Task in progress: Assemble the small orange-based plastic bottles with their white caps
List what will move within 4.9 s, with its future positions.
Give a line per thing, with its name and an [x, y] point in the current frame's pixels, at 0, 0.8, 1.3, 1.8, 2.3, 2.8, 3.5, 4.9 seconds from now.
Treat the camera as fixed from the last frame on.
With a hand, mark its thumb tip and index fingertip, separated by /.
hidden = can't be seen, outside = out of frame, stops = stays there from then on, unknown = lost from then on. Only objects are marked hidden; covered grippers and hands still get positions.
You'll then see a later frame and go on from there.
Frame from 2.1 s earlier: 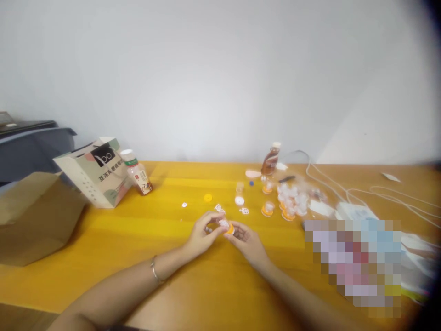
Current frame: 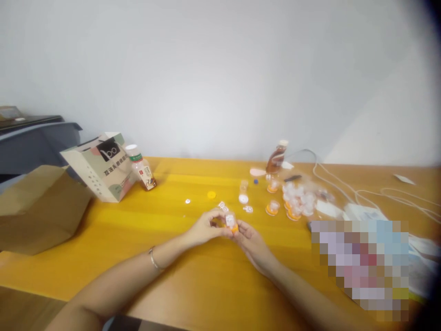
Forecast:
orange base with white core: [234, 227] [234, 228] [233, 236] [236, 231] [232, 231] [234, 228] [236, 233] [274, 199]
clear plastic cap: [230, 221] [228, 222] [231, 226] [228, 227] [230, 224] [228, 222] [229, 225] [277, 196]
left hand: [231, 234]/[231, 222] [231, 228]/[231, 209] [228, 227]/[237, 217] [228, 231]/[232, 225] [228, 229]/[237, 219] [236, 235]/[233, 228] [236, 238]/[235, 232] [240, 278]/[248, 259]
right hand: [235, 231]/[232, 223] [235, 233]/[239, 221] [241, 230]/[236, 229] [236, 237]/[239, 229] [238, 230]/[237, 225] [240, 230]/[244, 226] [242, 229]/[237, 228] [268, 203]/[279, 197]

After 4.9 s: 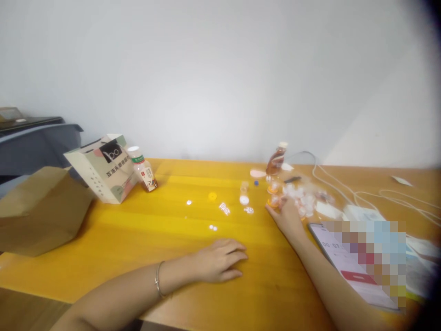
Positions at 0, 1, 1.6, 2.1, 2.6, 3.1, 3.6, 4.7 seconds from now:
small white disc: [189, 202] [218, 238] [217, 241] [217, 241] hidden hidden hidden hidden
round orange base: [212, 196] [212, 196] [212, 196] [213, 197] [217, 241] stops
left hand: [243, 278]/[251, 259] [218, 236]/[215, 236] [215, 216]/[216, 214] [216, 199]/[214, 196] [219, 251]/[223, 237] [182, 213]/[181, 216] [185, 216]/[183, 223] [216, 240]/[218, 239]
right hand: [269, 204]/[280, 198] [245, 220]/[247, 219] [244, 221]/[245, 222] [244, 223]/[244, 224] [244, 222]/[243, 224] [244, 222]/[244, 224] [236, 231]/[234, 232] [223, 245]/[219, 237]

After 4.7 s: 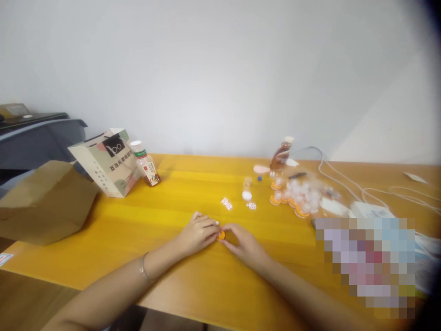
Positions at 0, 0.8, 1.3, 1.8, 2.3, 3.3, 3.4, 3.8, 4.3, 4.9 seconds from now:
round orange base: [221, 235] [222, 235] [221, 234] [222, 233] [225, 227] [226, 225] [226, 225] [226, 224] [227, 224] [229, 228]
left hand: [218, 234]/[220, 233] [215, 236]/[223, 234] [215, 239]/[222, 236] [221, 232]/[222, 233] [220, 227]/[223, 225] [221, 232]/[224, 229] [220, 233]/[224, 231] [219, 232]/[227, 231] [215, 225]/[220, 221] [215, 223]/[216, 223]
right hand: [225, 239]/[221, 232] [226, 239]/[221, 232] [226, 240]/[219, 238] [225, 240]/[218, 237] [226, 230]/[227, 223] [227, 232]/[229, 224] [227, 231]/[229, 224] [228, 230]/[230, 223] [229, 228]/[232, 222] [230, 227]/[233, 223]

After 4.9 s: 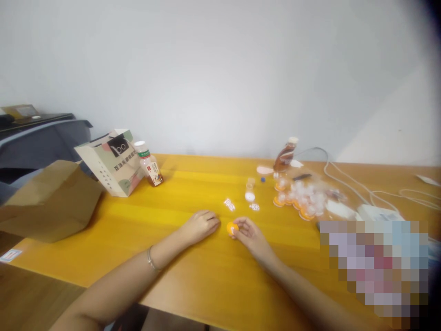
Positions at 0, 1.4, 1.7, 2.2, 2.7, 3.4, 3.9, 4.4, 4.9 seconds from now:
round orange base: [232, 229] [229, 234] [228, 235] [230, 232] [231, 228] [238, 221] [240, 218] [240, 220] [238, 224]
round white cap: [250, 197] [250, 197] [250, 197] [250, 197] [250, 197] [237, 204] [227, 210] [232, 217] [230, 224]
left hand: [218, 224]/[218, 224] [223, 237]/[230, 232] [221, 237]/[229, 233] [222, 238]/[230, 229] [223, 233]/[231, 217] unknown
right hand: [233, 228]/[236, 224] [232, 234]/[232, 233] [232, 235]/[232, 234] [233, 234]/[235, 227] [233, 232]/[233, 222] [239, 227]/[240, 215] [240, 224]/[243, 213] [239, 226]/[240, 215] [237, 228]/[243, 220]

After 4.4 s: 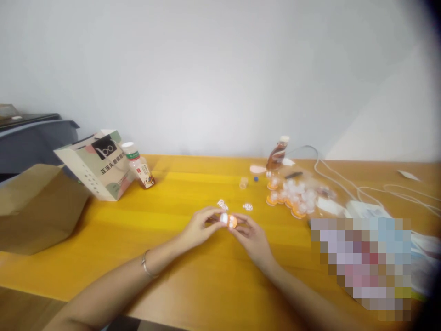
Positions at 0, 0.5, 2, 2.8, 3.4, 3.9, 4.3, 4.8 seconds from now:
round orange base: [232, 222] [231, 225] [229, 224] [227, 224] [228, 223] [228, 225] [229, 230] [227, 234]
round white cap: [224, 219] [221, 226] [222, 226] [217, 222] [213, 220] [221, 225] [224, 231] [222, 235]
left hand: [224, 224]/[226, 213] [222, 229]/[227, 221] [227, 225]/[228, 226] [226, 223]/[221, 219] [214, 227]/[219, 217] [221, 230]/[227, 221] [221, 231]/[232, 227] [220, 235]/[228, 235]

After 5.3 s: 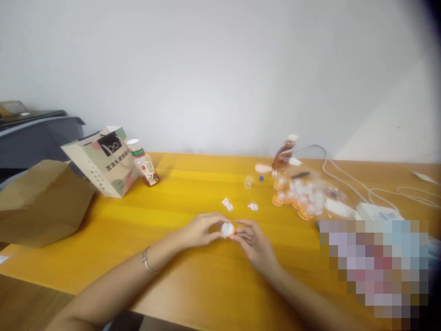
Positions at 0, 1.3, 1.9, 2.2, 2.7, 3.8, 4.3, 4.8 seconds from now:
round orange base: [233, 231] [237, 223] [231, 233] [230, 233] [230, 230] [238, 223] [235, 224] [234, 225]
round white cap: [227, 230] [215, 234] hidden hidden hidden [230, 224] stops
left hand: [227, 238]/[232, 225] [220, 240]/[222, 231] [225, 232]/[230, 231] [223, 235]/[229, 234] [220, 235]/[228, 231] [231, 227]/[229, 219] [233, 226]/[231, 223] [233, 226]/[231, 224]
right hand: [234, 236]/[236, 223] [244, 219]/[238, 220] [232, 233]/[228, 228] [233, 233]/[227, 229] [237, 228]/[229, 226] [243, 224]/[238, 217] [239, 230]/[235, 221] [236, 235]/[233, 222]

